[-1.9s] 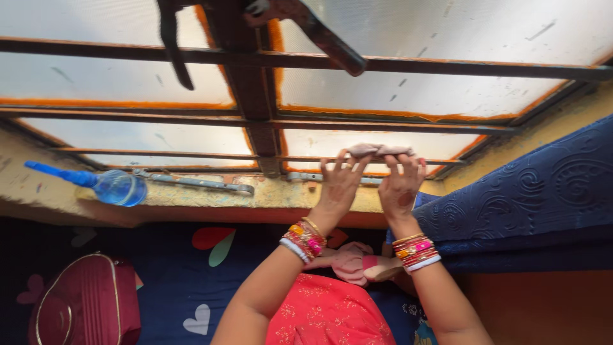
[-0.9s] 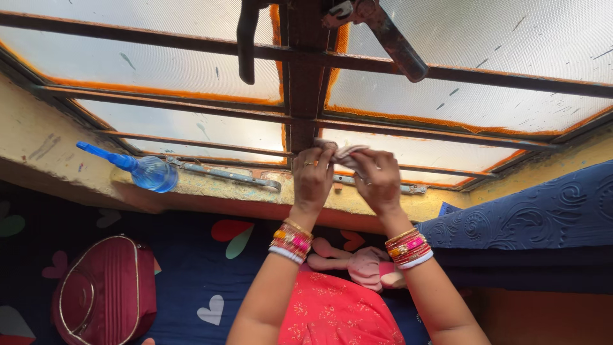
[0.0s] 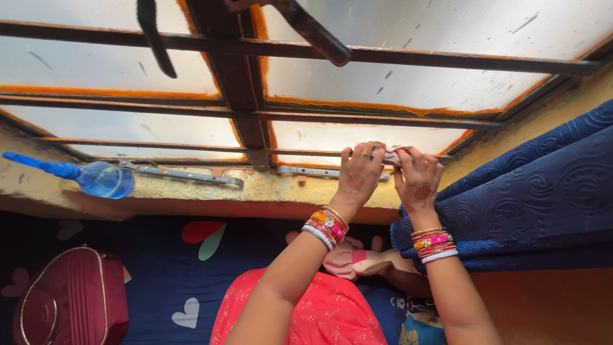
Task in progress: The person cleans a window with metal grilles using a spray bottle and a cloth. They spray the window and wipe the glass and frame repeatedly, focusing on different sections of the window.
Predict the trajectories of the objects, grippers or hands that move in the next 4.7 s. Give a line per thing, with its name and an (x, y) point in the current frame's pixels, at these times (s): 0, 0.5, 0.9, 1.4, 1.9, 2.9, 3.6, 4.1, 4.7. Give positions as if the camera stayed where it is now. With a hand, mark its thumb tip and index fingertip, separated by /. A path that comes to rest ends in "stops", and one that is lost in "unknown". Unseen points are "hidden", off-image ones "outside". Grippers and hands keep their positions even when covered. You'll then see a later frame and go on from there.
pale pinkish-grey cleaning cloth: (391, 156) (377, 168) (358, 164) (320, 161) (298, 162) (357, 166) (421, 169) (354, 163) (303, 164)
left hand: (377, 163)/(381, 149) (366, 179)/(363, 168) (345, 165)/(336, 164) (305, 168)/(301, 161) (278, 174)/(279, 166) (341, 164)/(343, 161) (398, 179)/(401, 158) (336, 177)/(336, 154) (290, 173)/(285, 154)
right hand: (397, 167)/(399, 151) (381, 181)/(391, 164) (371, 168)/(376, 159) (335, 171)/(341, 157) (316, 169)/(317, 158) (374, 168)/(375, 163) (430, 179)/(428, 171) (364, 174)/(370, 161) (318, 172)/(314, 164)

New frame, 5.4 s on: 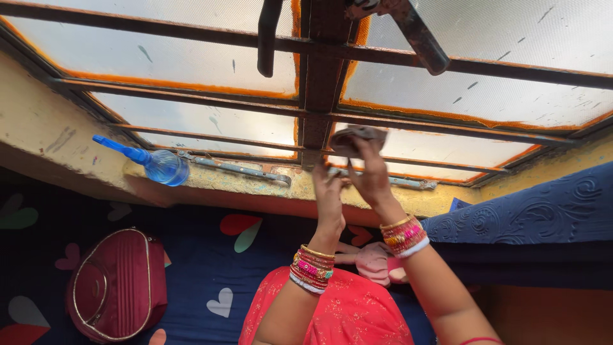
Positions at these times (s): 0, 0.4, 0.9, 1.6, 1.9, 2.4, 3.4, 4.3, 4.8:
pale pinkish-grey cleaning cloth: (357, 140) (355, 146) (449, 159) (458, 164) (506, 166) (346, 145) (498, 177) (366, 156) (406, 179)
left hand: (340, 177)/(326, 158) (345, 176)/(339, 155) (373, 202)/(376, 154) (371, 210)/(377, 157) (374, 210)/(377, 156) (337, 185)/(328, 154) (334, 181)/(345, 152) (308, 181)/(315, 161) (313, 179)/(324, 153)
right hand: (346, 161)/(351, 137) (351, 172)/(343, 150) (455, 175)/(445, 158) (452, 169)/(465, 155) (493, 172)/(508, 162) (333, 160)/(338, 146) (488, 179)/(517, 174) (340, 161)/(369, 155) (404, 179)/(416, 170)

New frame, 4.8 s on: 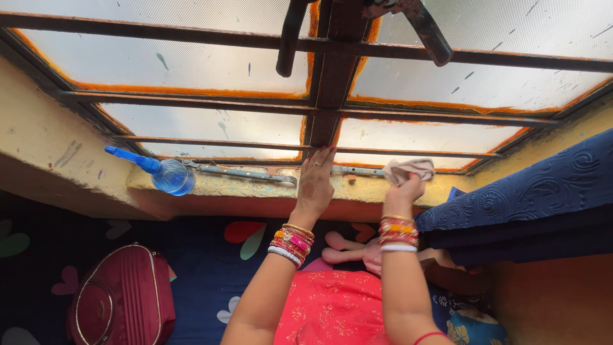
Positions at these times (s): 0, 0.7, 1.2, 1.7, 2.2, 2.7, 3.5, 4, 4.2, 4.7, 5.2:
pale pinkish-grey cleaning cloth: (409, 171) (371, 161) (387, 160) (457, 168) (367, 161) (364, 172) hidden hidden hidden hidden hidden
left hand: (323, 175)/(333, 149) (331, 171)/(336, 146) (333, 169)/(332, 148) (335, 169)/(335, 145) (335, 172)/(332, 146) (359, 152)/(353, 150) unknown
right hand: (408, 170)/(417, 161) (374, 161)/(377, 156) (394, 158)/(403, 148) (461, 165)/(473, 158) (361, 159)/(374, 156) (390, 160)/(365, 155) unknown

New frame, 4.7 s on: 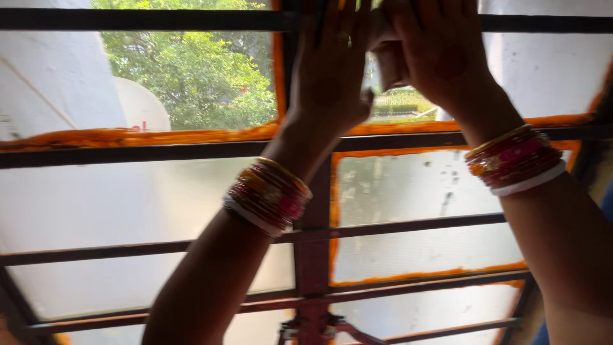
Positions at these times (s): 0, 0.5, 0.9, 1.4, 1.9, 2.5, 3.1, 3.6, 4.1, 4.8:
pale pinkish-grey cleaning cloth: (391, 46) (610, 12) outside outside outside outside outside outside outside outside
left hand: (366, 83)/outside (361, 59)/outside (339, 55)/outside (370, 44)/outside (361, 24)/outside (357, 34)/outside (352, 32)/outside (351, 38)/outside (350, 45)/outside (344, 39)/outside
right hand: (390, 42)/(394, 4) outside (393, 20)/(407, 1) outside outside outside outside outside outside outside

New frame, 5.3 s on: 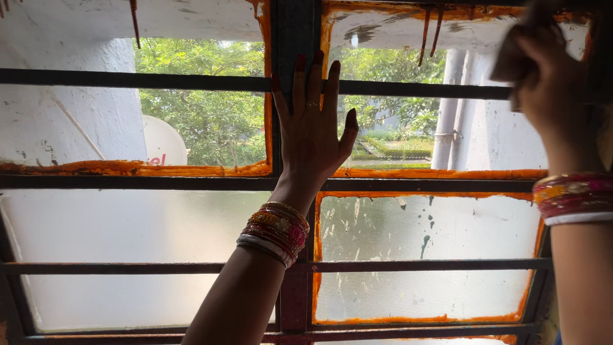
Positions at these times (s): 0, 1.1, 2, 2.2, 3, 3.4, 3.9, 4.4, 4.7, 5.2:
pale pinkish-grey cleaning cloth: (525, 50) (358, 54) (42, 62) outside (224, 89) (186, 148) (35, 168) (189, 132) (248, 117) (327, 125)
left hand: (350, 110)/(333, 63) (143, 142)/(83, 97) (132, 233)/(88, 182) (130, 236)/(95, 191) (118, 218)/(80, 188) (58, 224)/(39, 185) outside (110, 208)/(79, 172) (195, 189)/(169, 151) (308, 158)/(281, 116)
right hand: (532, 63)/(519, 36) (276, 84)/(293, 42) outside/(5, 46) outside (214, 122)/(200, 86) (119, 190)/(166, 137) (5, 238)/outside (154, 202)/(161, 130) (228, 152)/(239, 116) (320, 141)/(317, 118)

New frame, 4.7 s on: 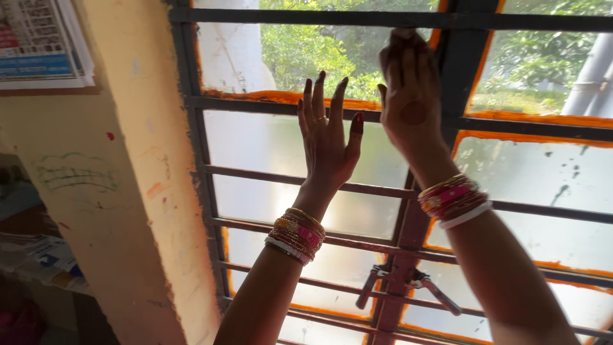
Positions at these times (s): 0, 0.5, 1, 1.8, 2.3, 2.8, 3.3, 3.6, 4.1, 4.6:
pale pinkish-grey cleaning cloth: (406, 50) (490, 65) outside (505, 86) (531, 9) outside (573, 0) (556, 13) outside (490, 84)
left hand: (359, 114)/(343, 78) (464, 98)/(447, 52) (477, 102)/(458, 58) (461, 97)/(456, 53) (462, 100)/(454, 54) (461, 103)/(453, 57) (456, 105)/(452, 60) (451, 107)/(449, 62) stops
right hand: (377, 85)/(397, 49) (475, 81)/(481, 56) outside (502, 94)/(494, 73) (513, 40)/(512, 9) outside (500, 25)/(508, 13) (538, 18)/outside outside (470, 101)/(478, 77)

